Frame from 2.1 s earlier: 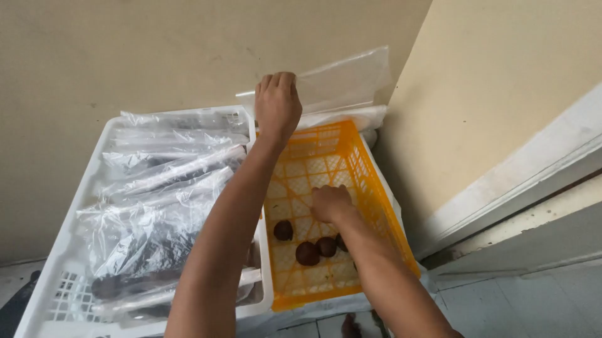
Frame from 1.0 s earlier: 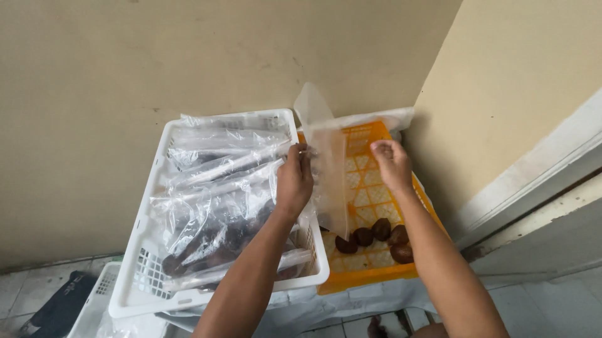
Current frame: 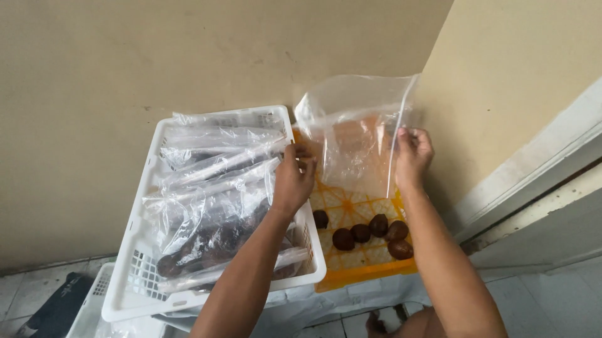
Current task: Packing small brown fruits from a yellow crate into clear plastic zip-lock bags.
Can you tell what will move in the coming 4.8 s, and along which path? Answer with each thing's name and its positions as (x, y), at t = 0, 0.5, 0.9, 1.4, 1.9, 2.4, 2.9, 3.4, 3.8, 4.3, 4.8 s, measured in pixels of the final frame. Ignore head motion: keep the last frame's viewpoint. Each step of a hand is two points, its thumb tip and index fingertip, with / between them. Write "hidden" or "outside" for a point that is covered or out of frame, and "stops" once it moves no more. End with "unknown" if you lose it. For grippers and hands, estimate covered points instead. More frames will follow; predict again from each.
clear zip-lock bag with red seal: (357, 131) (332, 133) (342, 141) (333, 153) (357, 142) (392, 127) (347, 142) (354, 137) (365, 135) (355, 134) (341, 138)
left hand: (314, 159)/(304, 151) (338, 171)/(327, 163) (309, 169)/(293, 139) (292, 142)/(296, 132) (325, 167)/(311, 135) (312, 167)/(345, 136) (311, 175)/(310, 167) (315, 173)/(324, 161) (309, 173)/(314, 160) (295, 150)/(292, 144) (298, 151)/(290, 142)
right hand: (400, 129)/(405, 132) (333, 171)/(331, 171) (399, 144)/(381, 135) (386, 145)/(379, 141) (415, 136)/(418, 137) (486, 146)/(484, 143) (407, 154)/(402, 150) (415, 138)/(413, 128) (437, 141)/(436, 131) (416, 153)/(414, 141) (383, 153)/(384, 146)

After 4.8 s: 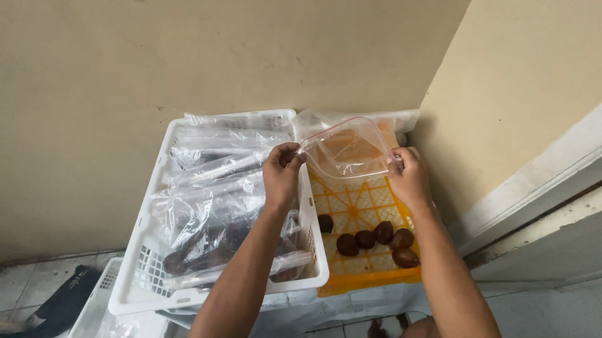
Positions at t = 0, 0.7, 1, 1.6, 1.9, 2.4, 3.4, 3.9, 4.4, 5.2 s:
clear zip-lock bag with red seal: (348, 145) (350, 140) (355, 142) (360, 147) (359, 146) (354, 142) (351, 137) (358, 150) (359, 145) (354, 134)
left hand: (305, 156)/(298, 147) (287, 147)/(290, 144) (300, 150)/(304, 147) (308, 151)/(313, 160) (299, 149)/(299, 151) (284, 149)/(285, 142) (287, 145)/(281, 136) (307, 147)/(312, 158) (305, 160)/(301, 150) (295, 152)/(288, 142)
right hand: (390, 161)/(391, 154) (413, 151)/(416, 146) (416, 153)/(418, 143) (414, 153)/(414, 157) (414, 152)/(417, 160) (408, 156)/(413, 149) (413, 156)/(417, 145) (416, 153)/(414, 160) (424, 161)/(424, 148) (422, 151)/(428, 140)

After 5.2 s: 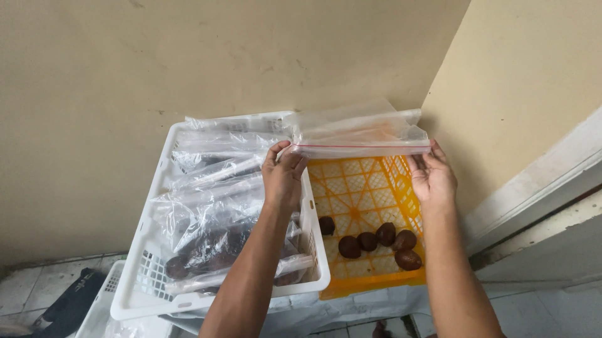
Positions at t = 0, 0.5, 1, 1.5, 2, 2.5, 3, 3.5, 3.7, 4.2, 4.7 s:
clear zip-lock bag with red seal: (356, 134) (367, 150) (364, 145) (348, 138) (361, 143) (362, 161) (359, 146) (358, 138) (360, 145) (366, 166) (362, 147)
left hand: (297, 154)/(289, 144) (310, 154)/(314, 160) (306, 155)/(302, 149) (283, 145)/(285, 137) (298, 151)/(298, 146) (301, 156)/(303, 156) (294, 146)/(291, 139) (293, 145)/(289, 131) (299, 147)/(297, 138) (295, 154)/(296, 154) (290, 150)/(287, 136)
right hand: (424, 151)/(431, 140) (430, 151)/(429, 159) (427, 159)/(428, 145) (409, 155)/(411, 144) (422, 152)/(427, 140) (429, 157)/(427, 156) (424, 151)/(436, 138) (423, 150)/(430, 137) (421, 150)/(427, 137) (437, 158)/(434, 156) (430, 151)/(443, 139)

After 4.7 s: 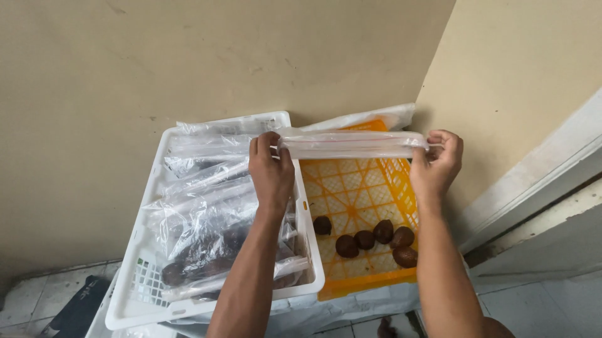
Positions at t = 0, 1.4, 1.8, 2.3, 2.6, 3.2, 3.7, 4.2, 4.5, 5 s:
clear zip-lock bag with red seal: (353, 145) (357, 160) (350, 147) (364, 150) (361, 151) (355, 168) (357, 154) (378, 171) (369, 179) (359, 180)
left hand: (279, 151)/(276, 137) (293, 151)/(298, 150) (276, 152)/(270, 137) (304, 159)/(301, 136) (303, 156)/(297, 150) (297, 163)/(296, 162) (307, 163)/(294, 141) (331, 189)/(348, 180) (333, 192)/(339, 182) (334, 196)/(329, 197)
right hand: (422, 146)/(435, 133) (429, 152)/(428, 156) (416, 149)/(425, 137) (426, 149)/(431, 133) (424, 150)/(430, 135) (416, 149)/(417, 155) (403, 145)/(408, 139) (409, 144)/(421, 135) (358, 169)/(356, 165) (341, 199)/(342, 170)

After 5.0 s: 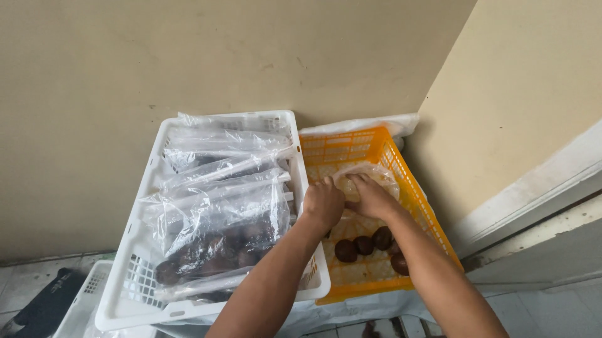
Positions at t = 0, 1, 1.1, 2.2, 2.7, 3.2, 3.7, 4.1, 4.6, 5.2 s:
clear zip-lock bag with red seal: (362, 186) (362, 188) (363, 188) (363, 197) (362, 195) (363, 197) (364, 196) (363, 197) (359, 198) (358, 197)
small dark brown fruit: (330, 229) (333, 226) (343, 217) (346, 197) stops
small round brown fruit: (363, 245) (363, 245) (363, 245) (363, 245) (363, 245) (363, 243) (356, 221) (357, 210) (364, 192) (364, 196)
right hand: (343, 204)/(346, 175) (317, 238)/(335, 228) (329, 225)/(341, 223) (356, 209)/(352, 204) (349, 223)/(353, 229) (370, 256)/(357, 239) (361, 232)/(348, 218) (360, 224)/(345, 210) (359, 202)/(362, 182) (363, 194)/(361, 189)

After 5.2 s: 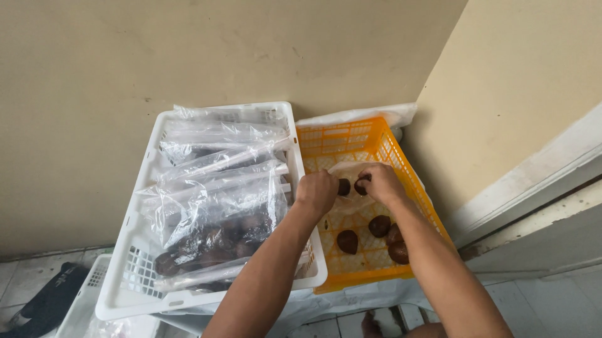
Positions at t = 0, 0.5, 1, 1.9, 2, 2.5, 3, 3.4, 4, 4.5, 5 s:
clear zip-lock bag with red seal: (356, 186) (356, 187) (356, 187) (356, 187) (356, 187) (361, 184) (359, 196) (360, 198) (357, 198) stops
small round brown fruit: (362, 185) (359, 190) (360, 191) (359, 186) (359, 186) (355, 184) (345, 192) stops
small pointed brown fruit: (347, 241) (347, 241) (347, 241) (347, 241) (347, 241) (347, 241) (350, 242) (352, 212) (348, 188) (358, 198) (358, 198)
small oval brown fruit: (380, 226) (380, 226) (380, 226) (380, 226) (380, 226) (380, 226) (380, 226) (380, 226) (380, 226) (380, 226) (360, 219)
left hand: (324, 191)/(326, 192) (324, 193)/(326, 193) (326, 192)/(327, 193) (327, 191)/(328, 193) (327, 191)/(328, 193) (328, 194)/(327, 195) (326, 178)/(328, 172) (328, 194)/(325, 190) stops
right hand: (361, 183)/(359, 178) (368, 182)/(362, 181) (366, 182)/(362, 180) (365, 183)/(360, 181) (365, 182)/(360, 181) (350, 196)/(350, 195) (338, 247)/(344, 229) (337, 225)/(346, 219) (359, 195)/(349, 183) (362, 224)/(375, 219) (350, 217)/(351, 216)

